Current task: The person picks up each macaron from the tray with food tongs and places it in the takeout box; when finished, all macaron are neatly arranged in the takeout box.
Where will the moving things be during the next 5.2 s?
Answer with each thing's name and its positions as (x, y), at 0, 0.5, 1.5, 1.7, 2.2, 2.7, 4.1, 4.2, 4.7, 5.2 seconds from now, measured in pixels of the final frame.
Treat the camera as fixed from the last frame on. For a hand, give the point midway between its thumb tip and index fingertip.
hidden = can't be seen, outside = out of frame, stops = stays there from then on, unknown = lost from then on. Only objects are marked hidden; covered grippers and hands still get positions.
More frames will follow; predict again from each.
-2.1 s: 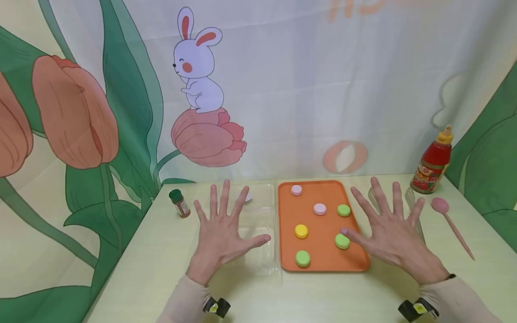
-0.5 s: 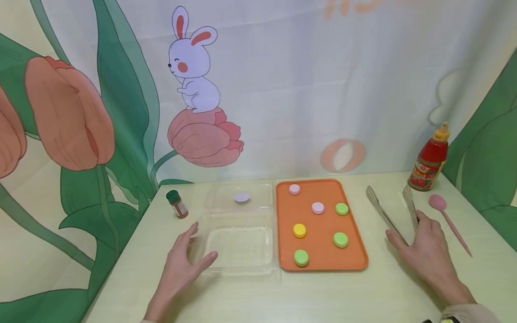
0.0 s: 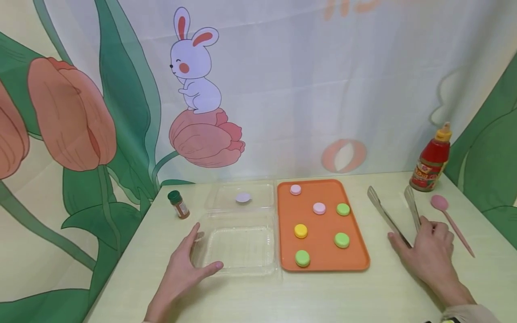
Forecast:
metal food tongs: (402, 221) (403, 218) (354, 211) (349, 213) (349, 220) (348, 221) (304, 206) (296, 207) (257, 215) (248, 229)
pink macaron: (319, 208) (319, 208) (319, 208) (319, 208) (319, 208) (321, 207) (276, 192) (268, 194) (230, 208) (223, 229)
right hand: (396, 221) (402, 220) (355, 219) (350, 219) (347, 223) (348, 228) (312, 217) (305, 218) (271, 224) (260, 233)

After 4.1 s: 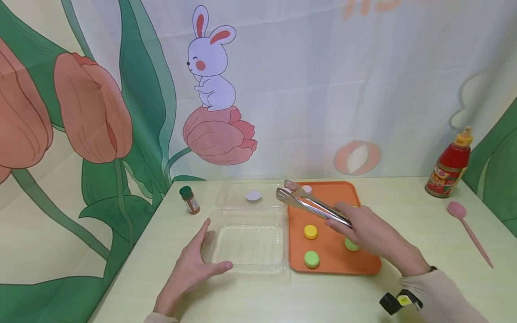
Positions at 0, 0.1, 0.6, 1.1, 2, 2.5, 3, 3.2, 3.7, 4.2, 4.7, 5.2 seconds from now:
metal food tongs: (317, 206) (308, 206) (269, 214) (259, 227) (258, 229) (262, 214) (287, 194) (298, 189) (335, 191) (361, 209) (379, 237) (389, 255)
pink macaron: (288, 191) (280, 193) (241, 206) (233, 226) (233, 234) stops
right hand: (323, 218) (316, 219) (282, 224) (270, 232) (268, 234) (275, 224) (296, 208) (305, 202) (341, 207) (364, 223) (379, 247) (389, 266)

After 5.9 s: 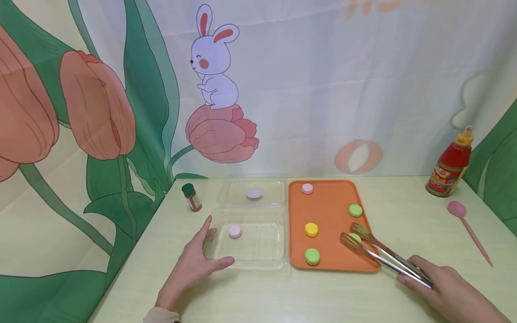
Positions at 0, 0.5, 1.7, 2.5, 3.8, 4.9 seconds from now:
metal food tongs: (389, 258) (391, 257) (325, 222) (285, 227) (274, 227) (299, 204)
green macaron: (354, 240) (356, 236) (291, 208) (257, 222) (250, 231) (250, 231)
right hand: (388, 266) (388, 264) (331, 231) (296, 231) (284, 231) (311, 218)

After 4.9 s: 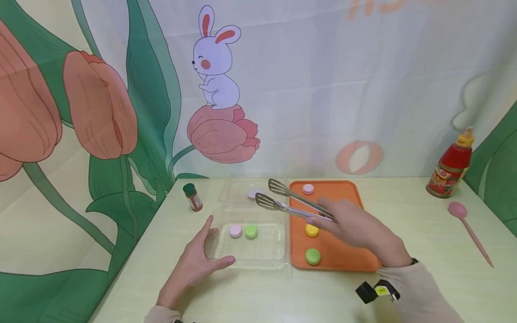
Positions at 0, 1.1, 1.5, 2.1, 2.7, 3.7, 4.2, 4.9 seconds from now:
metal food tongs: (300, 205) (365, 183) (384, 182) (381, 209) (377, 222) (380, 230) (380, 230) (360, 222)
green macaron: (356, 211) (356, 211) (356, 211) (356, 211) (356, 211) (353, 213) (352, 213) (331, 204)
right hand: (311, 218) (369, 200) (387, 202) (381, 222) (377, 233) (378, 241) (379, 241) (363, 233)

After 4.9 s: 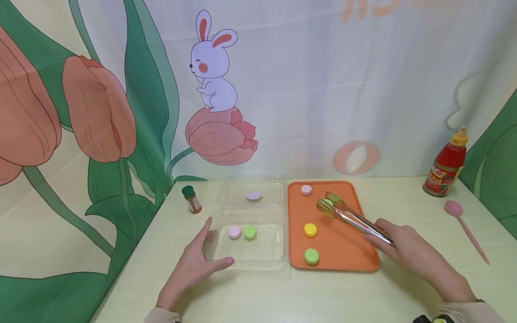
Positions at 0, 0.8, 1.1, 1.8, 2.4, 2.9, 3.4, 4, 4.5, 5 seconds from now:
metal food tongs: (358, 222) (304, 224) (297, 225) (290, 226) (291, 227) (291, 227) (296, 208) (319, 185) (322, 178) (323, 192)
green macaron: (328, 204) (273, 216) (269, 221) (267, 227) (269, 233) stops
right hand: (360, 232) (314, 229) (307, 230) (299, 230) (299, 231) (300, 231) (307, 218) (322, 199) (324, 192) (324, 202)

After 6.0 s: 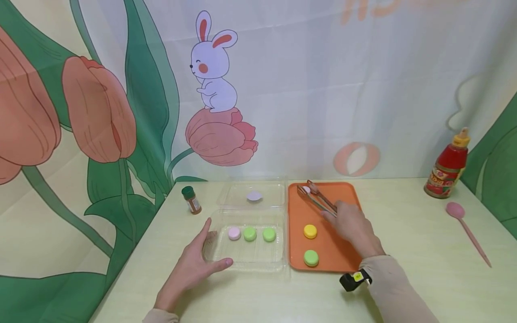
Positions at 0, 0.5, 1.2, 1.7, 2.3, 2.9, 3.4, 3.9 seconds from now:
metal food tongs: (323, 201) (323, 199) (309, 182) (270, 204) (258, 241) (257, 250) (257, 248) (260, 230)
pink macaron: (306, 190) (307, 188) (286, 162) (242, 190) (229, 237) (230, 249) stops
right hand: (322, 211) (323, 209) (310, 197) (282, 219) (271, 245) (270, 252) (269, 251) (274, 237)

